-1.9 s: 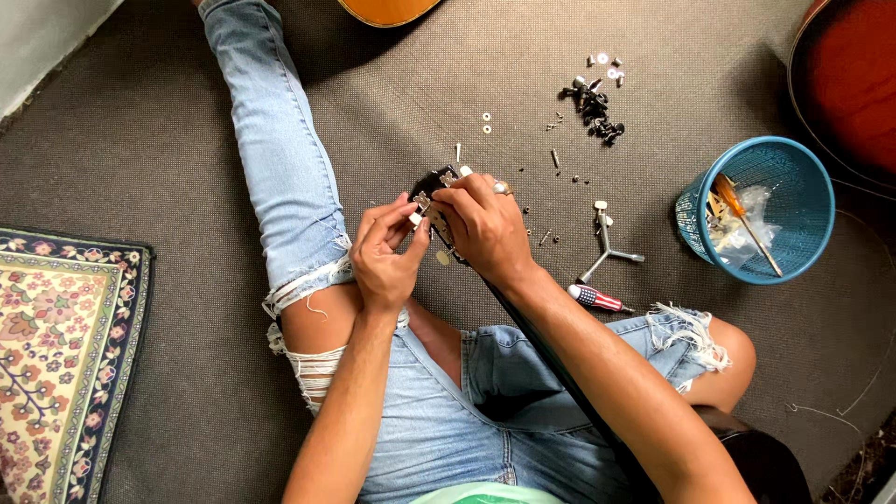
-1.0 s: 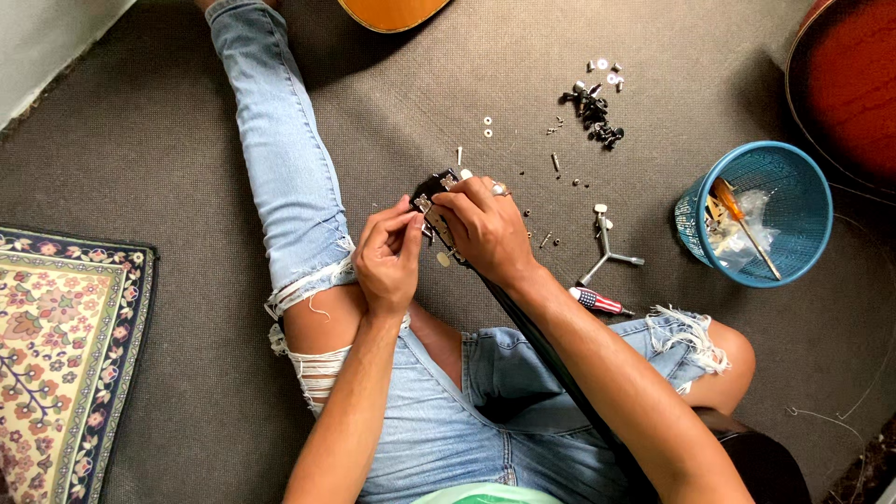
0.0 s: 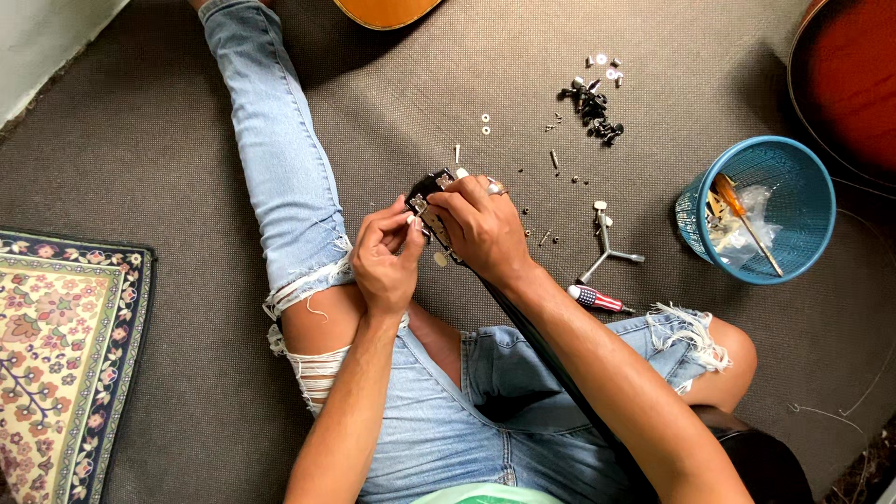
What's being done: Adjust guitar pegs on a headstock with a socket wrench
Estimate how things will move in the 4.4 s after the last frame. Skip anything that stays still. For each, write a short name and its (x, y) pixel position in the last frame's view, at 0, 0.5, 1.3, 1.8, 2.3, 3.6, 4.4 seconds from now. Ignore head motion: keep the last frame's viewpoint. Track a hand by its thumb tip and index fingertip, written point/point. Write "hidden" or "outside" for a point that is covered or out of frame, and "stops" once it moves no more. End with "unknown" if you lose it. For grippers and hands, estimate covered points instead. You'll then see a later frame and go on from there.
right hand: (434, 204)/(433, 204) (433, 202)/(431, 203) (425, 216)/(419, 179) (421, 215)/(416, 171) stops

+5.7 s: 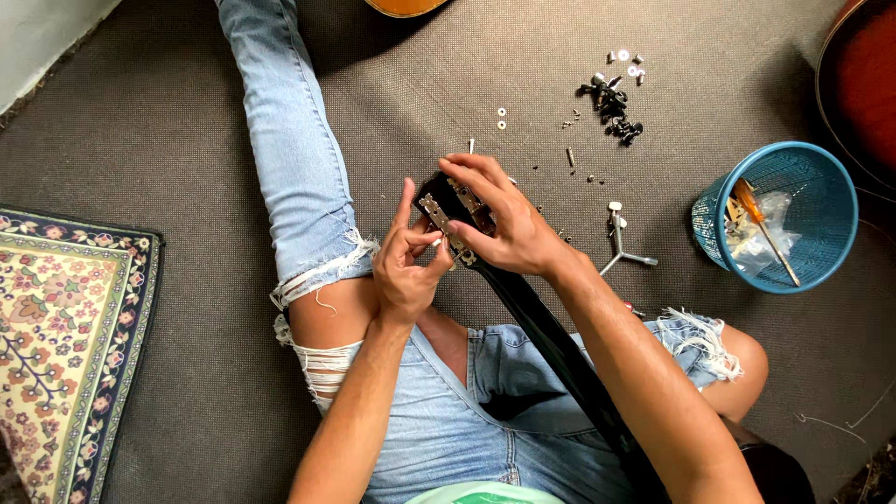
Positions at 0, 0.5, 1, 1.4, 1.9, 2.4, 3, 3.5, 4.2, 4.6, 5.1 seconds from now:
black guitar: (571, 367) (574, 368) (575, 367) (572, 367) (567, 367) (566, 368) (565, 368) (566, 369) (583, 383) (633, 442) outside
tuning peg with white knob: (438, 241) (440, 240) (441, 244) (426, 220) (423, 220) (422, 220) (422, 219) (420, 220) (453, 242) (523, 271) (556, 315)
left hand: (445, 245)/(440, 241) (445, 248)/(440, 234) (451, 250)/(449, 240) (433, 226)/(428, 216) (431, 226)/(424, 215) (430, 225)/(422, 216) (428, 230)/(418, 220) (426, 230)/(417, 221) (464, 256)/(425, 225) (532, 289)/(499, 254) (566, 320)/(556, 295)
right hand: (449, 225)/(441, 166) (455, 235)/(446, 168) (457, 254)/(447, 164) (448, 255)/(445, 164) (444, 242)/(442, 166) (437, 211)/(438, 166) (436, 209)/(438, 164) (436, 209)/(437, 166) (468, 222)/(484, 163) (563, 252)/(593, 174) (611, 290)/(647, 197)

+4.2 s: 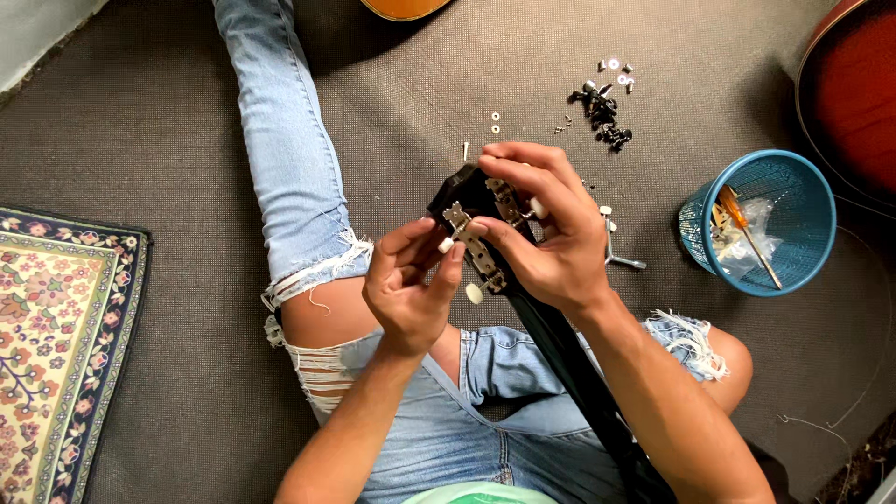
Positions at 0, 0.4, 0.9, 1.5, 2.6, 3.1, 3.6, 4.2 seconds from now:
black guitar: (578, 378) (630, 431) (672, 502) outside outside (639, 458) (590, 414) (602, 420)
tuning peg with white knob: (449, 241) (522, 266) (557, 306) (488, 314) (462, 327) (416, 313) hidden hidden
left hand: (461, 254)/(421, 223) (530, 283)/(499, 249) (566, 311)/(558, 285) (501, 325)/(471, 304) (470, 342)/(453, 324) (414, 317)/(409, 312) (443, 240)/(450, 234) (412, 231)/(450, 211)
right hand: (467, 219)/(483, 161) (563, 245)/(592, 170) (611, 280)/(646, 191) (557, 314)/(591, 237) (552, 342)/(602, 271) (541, 323)/(585, 223) (621, 250)/(633, 228) (613, 268)/(600, 251)

